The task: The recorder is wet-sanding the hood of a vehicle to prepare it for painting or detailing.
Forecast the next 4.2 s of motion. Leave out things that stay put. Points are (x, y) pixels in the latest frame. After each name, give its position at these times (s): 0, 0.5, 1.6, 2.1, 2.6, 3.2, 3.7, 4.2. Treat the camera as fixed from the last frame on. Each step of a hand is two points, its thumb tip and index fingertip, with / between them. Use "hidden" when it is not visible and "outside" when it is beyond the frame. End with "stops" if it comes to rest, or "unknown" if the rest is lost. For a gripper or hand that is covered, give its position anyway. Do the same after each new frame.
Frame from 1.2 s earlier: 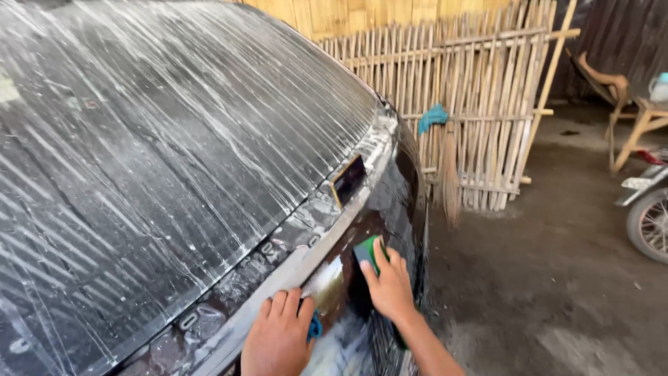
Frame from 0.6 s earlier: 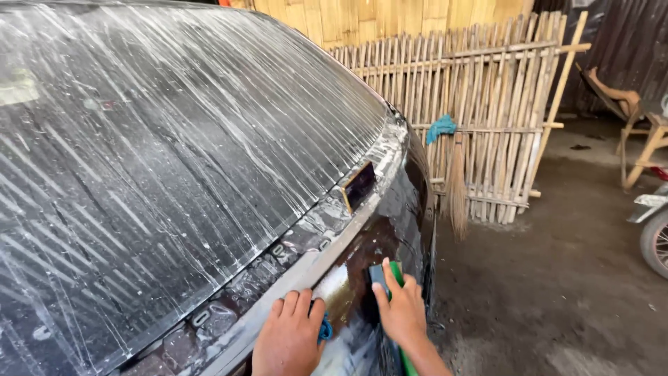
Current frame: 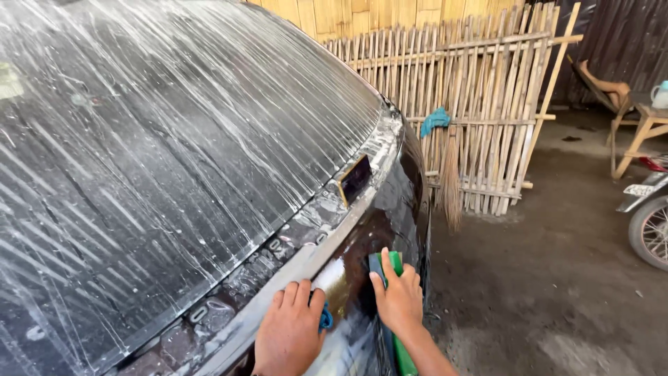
green and gray sanding block: (385, 266) (389, 254) (377, 273) (369, 284) (380, 275) (338, 332) outside outside
small blue rag: (325, 316) (326, 317) (325, 319) (330, 317) (326, 326) outside outside hidden
left hand: (323, 329)/(319, 297) (322, 327)/(318, 300) (320, 332)/(318, 299) (326, 331)/(320, 302) (322, 333)/(322, 306) outside/(271, 350) outside outside
right hand: (374, 275)/(384, 248) (378, 261)/(388, 237) (370, 280)/(381, 252) (359, 298)/(369, 266) (366, 282)/(381, 256) (326, 344)/(345, 310) outside/(323, 364) outside

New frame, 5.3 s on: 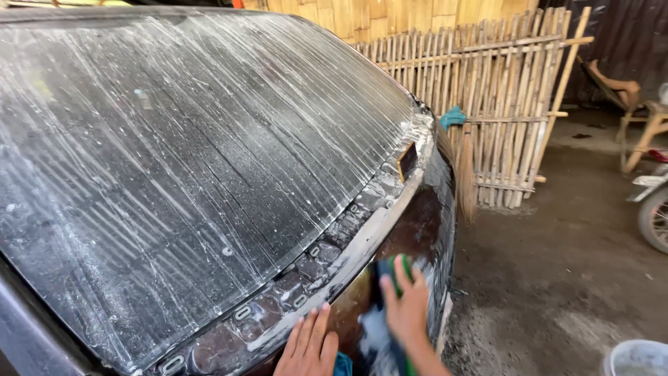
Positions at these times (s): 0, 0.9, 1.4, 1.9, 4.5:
green and gray sanding block: (394, 274) (407, 302) outside (368, 361) outside
small blue rag: (341, 364) (346, 356) (342, 347) (335, 337) (479, 299)
left hand: (333, 337)/(327, 344) (348, 362)/(340, 314) (347, 356)/(336, 331) (339, 343)/(328, 320) (475, 307)/(478, 282)
right hand: (384, 280)/(399, 257) (399, 306)/(417, 285) outside/(379, 375) outside/(366, 345) outside

